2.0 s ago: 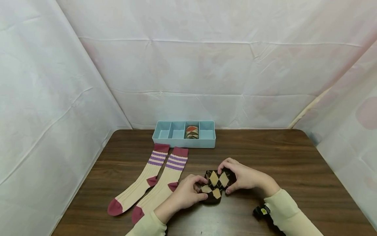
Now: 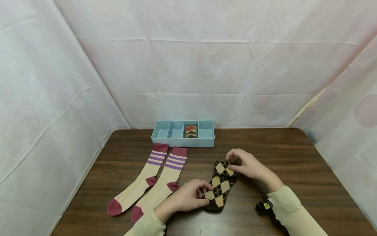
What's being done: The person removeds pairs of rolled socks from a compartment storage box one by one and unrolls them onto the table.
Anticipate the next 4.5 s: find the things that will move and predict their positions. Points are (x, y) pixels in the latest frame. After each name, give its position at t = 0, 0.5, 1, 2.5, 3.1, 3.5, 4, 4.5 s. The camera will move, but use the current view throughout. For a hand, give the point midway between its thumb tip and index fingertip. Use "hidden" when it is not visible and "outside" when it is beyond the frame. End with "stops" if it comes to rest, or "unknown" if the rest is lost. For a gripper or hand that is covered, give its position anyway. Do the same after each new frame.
right hand: (228, 164) (227, 171) (227, 173) (232, 160) (231, 164) (231, 167) (232, 162) (237, 152)

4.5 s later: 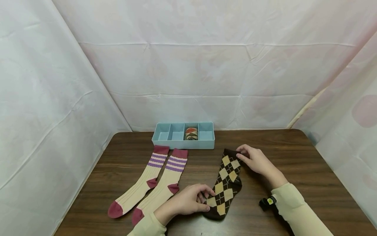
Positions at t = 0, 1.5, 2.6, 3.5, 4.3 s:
brown argyle sock: (227, 184) (225, 187) (226, 190) (225, 190) (205, 178)
left hand: (212, 205) (211, 212) (211, 217) (209, 215) (190, 204)
right hand: (237, 153) (231, 162) (231, 164) (231, 165) (216, 154)

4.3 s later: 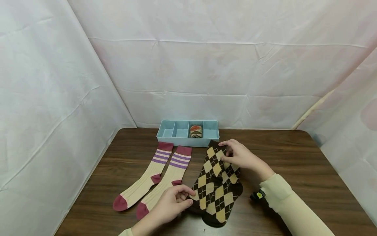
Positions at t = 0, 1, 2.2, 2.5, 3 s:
brown argyle sock: (209, 176) (203, 182) stops
left hand: (193, 201) (188, 207) (188, 205) (187, 205) (181, 182)
right hand: (220, 152) (212, 158) (212, 159) (213, 158) (213, 148)

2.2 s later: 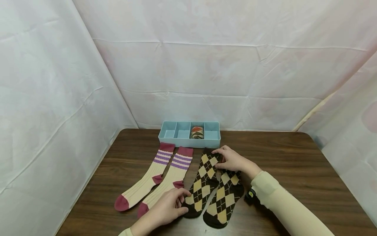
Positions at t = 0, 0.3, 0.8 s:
left hand: (189, 206) (189, 205) (182, 183)
right hand: (213, 160) (214, 159) (214, 149)

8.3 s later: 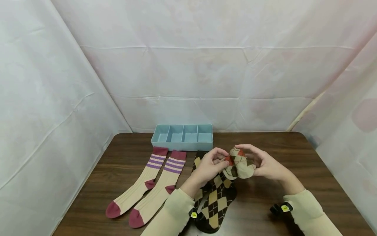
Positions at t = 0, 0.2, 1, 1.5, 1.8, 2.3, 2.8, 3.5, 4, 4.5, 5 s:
beige and orange argyle sock pair: (238, 164) (237, 163) (236, 161) (239, 162) (248, 169) (265, 187) (264, 193) (266, 199) (266, 199) stops
left hand: (229, 160) (228, 161) (227, 160) (232, 165) (240, 173) (259, 194) (260, 200) (262, 209) (261, 207) (264, 210) (264, 210)
right hand: (241, 160) (242, 160) (240, 161) (241, 160) (253, 161) (268, 174) (266, 183) (267, 195) (268, 192) (271, 178) (268, 176)

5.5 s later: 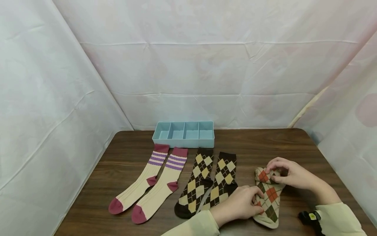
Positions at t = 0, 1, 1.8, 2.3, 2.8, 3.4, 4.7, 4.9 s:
beige and orange argyle sock pair: (269, 194) (272, 193) (272, 193) (272, 193) (272, 193) (272, 193) (277, 189) (277, 189)
right hand: (270, 177) (273, 166) (273, 166) (273, 167) (275, 168) (275, 170) (278, 154) (280, 153)

